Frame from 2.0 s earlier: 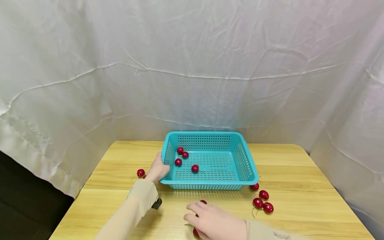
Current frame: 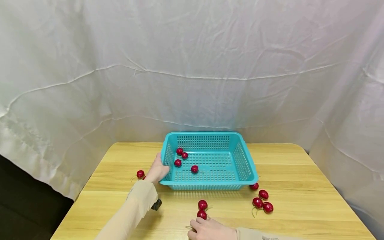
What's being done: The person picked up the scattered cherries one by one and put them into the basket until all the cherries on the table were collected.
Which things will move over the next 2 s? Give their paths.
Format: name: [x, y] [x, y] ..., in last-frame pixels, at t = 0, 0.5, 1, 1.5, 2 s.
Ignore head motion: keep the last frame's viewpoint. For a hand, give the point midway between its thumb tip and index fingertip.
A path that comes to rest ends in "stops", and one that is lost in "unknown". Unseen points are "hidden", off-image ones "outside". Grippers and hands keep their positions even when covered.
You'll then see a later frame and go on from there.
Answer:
right hand: outside outside outside [199, 225] [196, 194]

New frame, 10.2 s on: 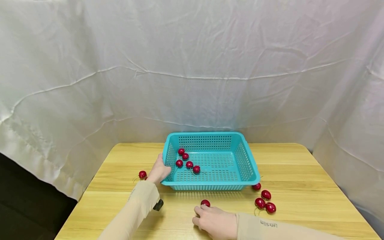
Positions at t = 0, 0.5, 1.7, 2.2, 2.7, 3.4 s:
red cherry: hidden hidden hidden hidden [203, 191] [206, 152]
right hand: [199, 228] [198, 234] [204, 232] [205, 222] [203, 196] [204, 157]

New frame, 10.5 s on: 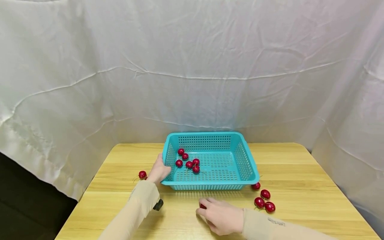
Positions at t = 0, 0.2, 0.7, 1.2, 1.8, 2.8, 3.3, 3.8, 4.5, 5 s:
red cherry: [203, 206] [203, 209] hidden hidden hidden [210, 189] [216, 161] [223, 147] [220, 148] [220, 148]
right hand: [204, 218] [203, 221] [203, 222] [203, 224] [203, 224] [205, 196] [209, 165] [216, 147] [215, 142] [217, 141]

